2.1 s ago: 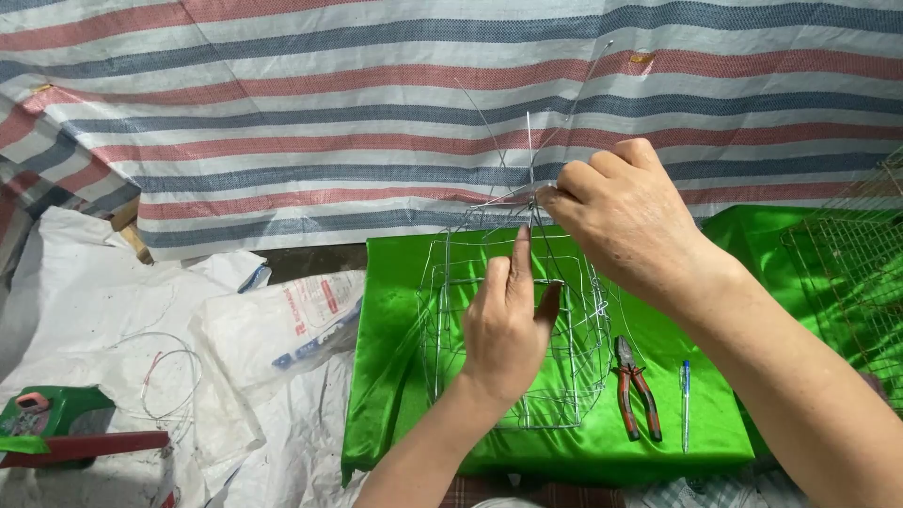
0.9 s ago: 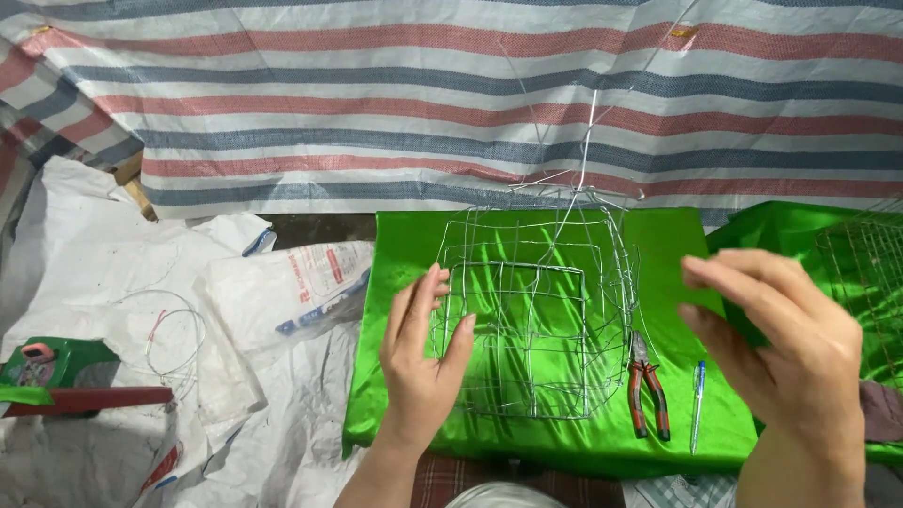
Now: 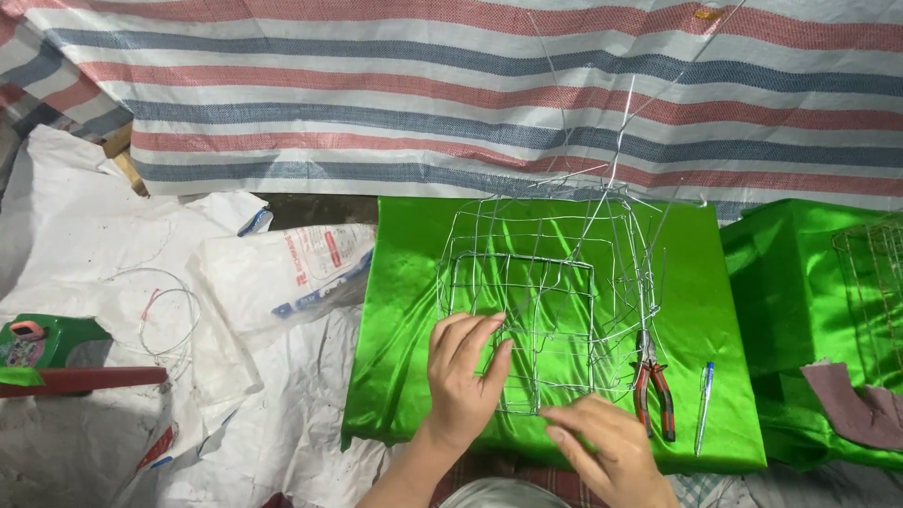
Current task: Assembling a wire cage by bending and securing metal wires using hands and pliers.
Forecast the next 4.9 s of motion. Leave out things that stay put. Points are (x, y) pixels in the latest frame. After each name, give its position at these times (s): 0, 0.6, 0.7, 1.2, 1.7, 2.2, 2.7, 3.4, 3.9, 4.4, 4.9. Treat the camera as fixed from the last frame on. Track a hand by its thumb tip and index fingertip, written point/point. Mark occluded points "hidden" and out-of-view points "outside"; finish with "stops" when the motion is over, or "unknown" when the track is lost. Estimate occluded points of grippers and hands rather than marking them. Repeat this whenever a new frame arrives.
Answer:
silver wire cage frame: (547, 289) (547, 289) (547, 289) (547, 289) (541, 297) (540, 295) (544, 300) (549, 321) (546, 303) (553, 313) (547, 323)
left hand: (512, 339)/(501, 319) (475, 354)/(465, 336) (463, 359)/(451, 342) (461, 385)/(429, 348) (483, 405)/(425, 362) (490, 407)/(429, 367) (494, 419)/(436, 379) (497, 432)/(427, 380) (495, 371)/(439, 319) (499, 379)/(458, 323) (485, 390)/(452, 332)
right hand: (548, 431)/(538, 415) (616, 423)/(604, 444) (635, 423)/(622, 426) (617, 396)/(673, 372) (592, 397)/(635, 373) (581, 410)/(616, 377) (572, 406)/(619, 381) (603, 435)/(657, 406) (595, 413)/(636, 375) (597, 412)/(668, 381) (581, 428)/(660, 399)

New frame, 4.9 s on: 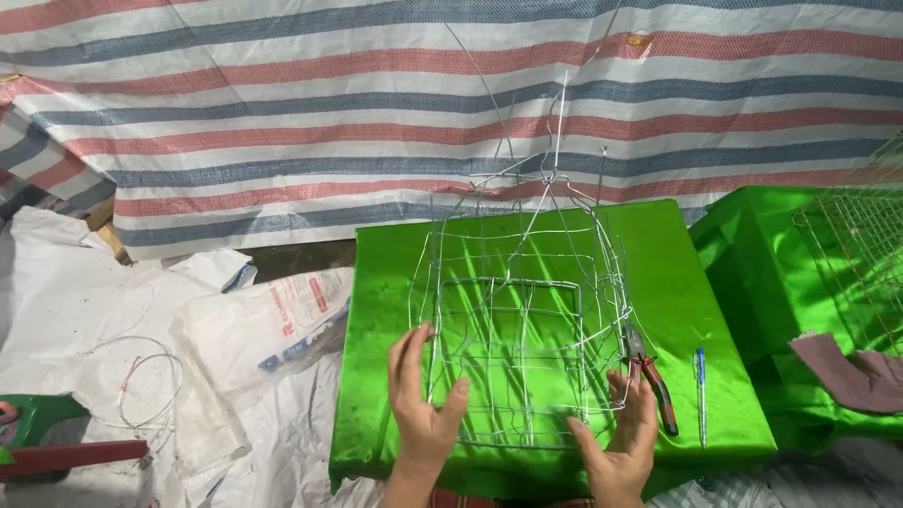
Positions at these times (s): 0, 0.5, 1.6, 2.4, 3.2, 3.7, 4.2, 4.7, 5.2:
silver wire cage frame: (519, 308) (508, 288) stops
red and black pliers: (646, 375) (646, 375) (646, 375) (646, 375) (642, 371) (672, 373) (657, 366) (656, 377) (656, 377)
left hand: (462, 379)/(426, 329) (435, 362)/(418, 316) (445, 345)/(422, 304) stops
right hand: (574, 422)/(647, 377) (573, 383)/(621, 340) (572, 383)/(613, 341) (657, 404)/(674, 382) (634, 389)/(661, 368) (660, 390)/(689, 375) (636, 384)/(671, 367) (628, 362)/(619, 339) (627, 378)/(612, 346)

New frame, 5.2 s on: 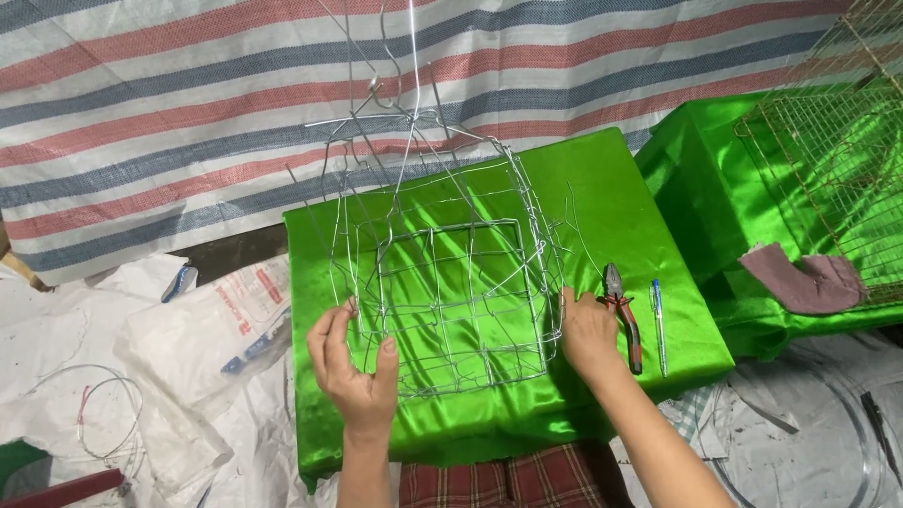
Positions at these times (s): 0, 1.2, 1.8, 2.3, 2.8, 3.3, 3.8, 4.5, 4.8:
silver wire cage frame: (443, 262) (441, 259) (442, 260) (442, 260) (441, 259) (442, 257) (418, 265) (405, 282) (428, 279)
left hand: (385, 338)/(349, 306) (387, 338)/(351, 305) (386, 337)/(349, 306) (383, 337)/(347, 307) (381, 336)/(346, 306) (388, 338)/(350, 300) (375, 319)/(314, 262) (397, 331)/(338, 266) (425, 351)/(373, 289)
right hand: (588, 322)/(571, 292) (589, 298)/(570, 275) (589, 280)/(577, 264) (594, 235)/(586, 231) (551, 232)/(569, 205) (563, 212)/(568, 199) (534, 275)/(559, 197) (501, 279)/(543, 206) (526, 286)/(557, 224)

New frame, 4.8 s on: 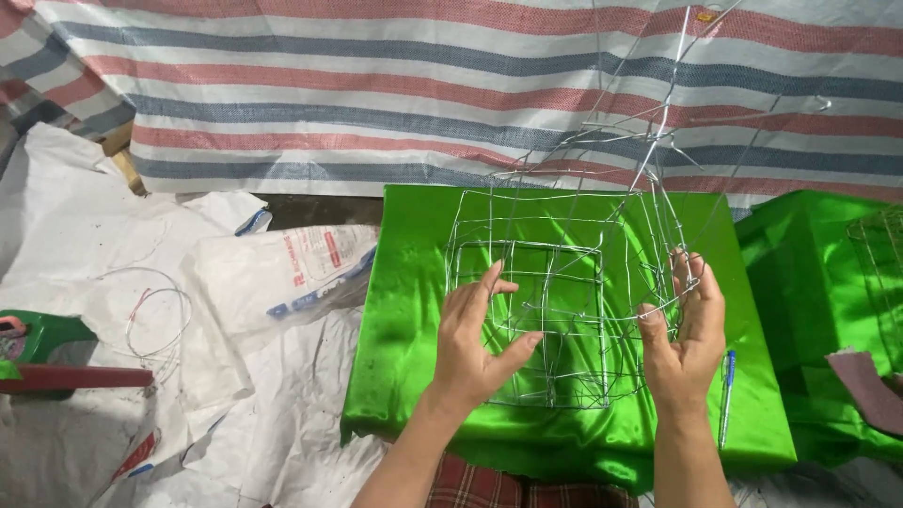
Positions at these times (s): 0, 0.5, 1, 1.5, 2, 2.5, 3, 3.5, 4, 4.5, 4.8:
silver wire cage frame: (571, 271) (561, 290) (538, 292) (521, 298) (525, 310) (529, 305) (530, 304) (532, 299) (537, 297) (539, 297) (534, 303)
left hand: (539, 337)/(502, 268) (529, 351)/(501, 304) (587, 421)/(543, 351) (637, 425)/(571, 347) (655, 450)/(593, 353) (520, 470)/(510, 417) (404, 267)/(404, 240) (469, 220)/(474, 184) (503, 199)/(508, 178) (521, 188)/(531, 180) (535, 184)/(541, 167)
right hand: (649, 308)/(695, 259) (654, 290)/(680, 252) (623, 226)/(646, 190) (653, 293)/(663, 254) (615, 379)/(619, 334) (611, 366)/(619, 337) (673, 232)/(658, 218) (548, 173)/(543, 162) (556, 148)/(552, 133) (599, 205)/(568, 172) (628, 206)/(596, 179)

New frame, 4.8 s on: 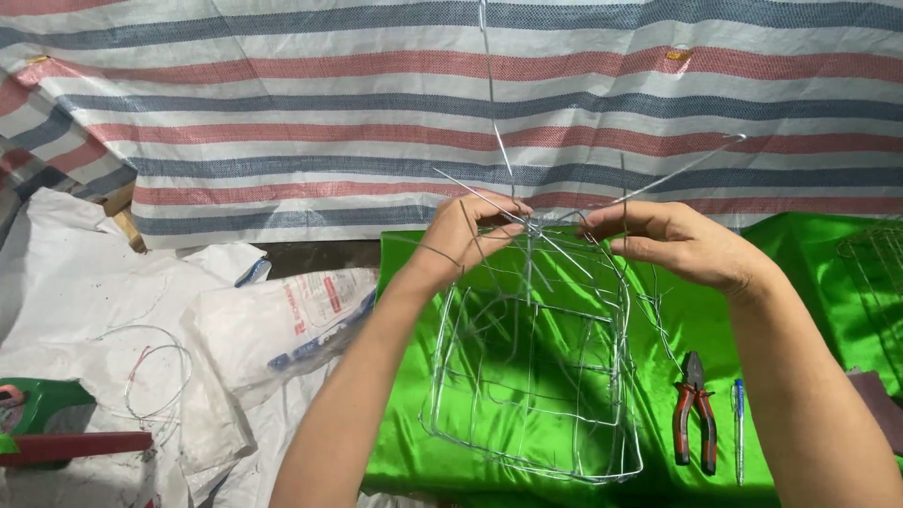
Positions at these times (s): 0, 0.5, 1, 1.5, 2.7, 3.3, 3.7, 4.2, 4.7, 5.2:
silver wire cage frame: (533, 346) (534, 347) (537, 350) (556, 342) (546, 321) (548, 320) (544, 320) stops
left hand: (524, 229)/(529, 212) (460, 230)/(460, 184) (486, 460)/(472, 419) (507, 420)/(478, 347) (502, 269)/(496, 242) (506, 267)/(497, 241) (503, 269)/(494, 241) stops
right hand: (616, 247)/(583, 221) (628, 256)/(602, 248) (626, 248)/(604, 244) (668, 267)/(645, 259) (697, 317)/(681, 299) (626, 322)/(626, 310) (635, 320)/(633, 316) (632, 306)/(623, 311) (633, 301)/(633, 316) (639, 305)/(635, 317)

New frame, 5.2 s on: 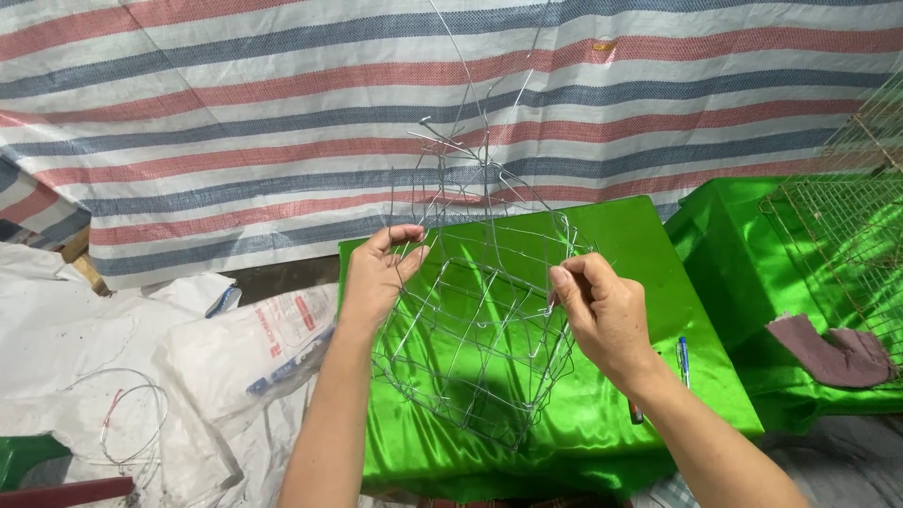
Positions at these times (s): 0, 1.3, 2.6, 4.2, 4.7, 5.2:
silver wire cage frame: (477, 302) (486, 302) (478, 304) (452, 329) (461, 324) (474, 322)
left hand: (431, 255)/(422, 233) (367, 304)/(356, 267) (504, 507)/(501, 445) outside/(434, 474) (433, 375)/(376, 324) (460, 368)/(394, 327)
right hand: (556, 274)/(556, 287) (579, 383)/(590, 347) (566, 334)/(551, 289) (506, 349)/(518, 302) (510, 333)/(531, 291) (526, 297)/(551, 256)

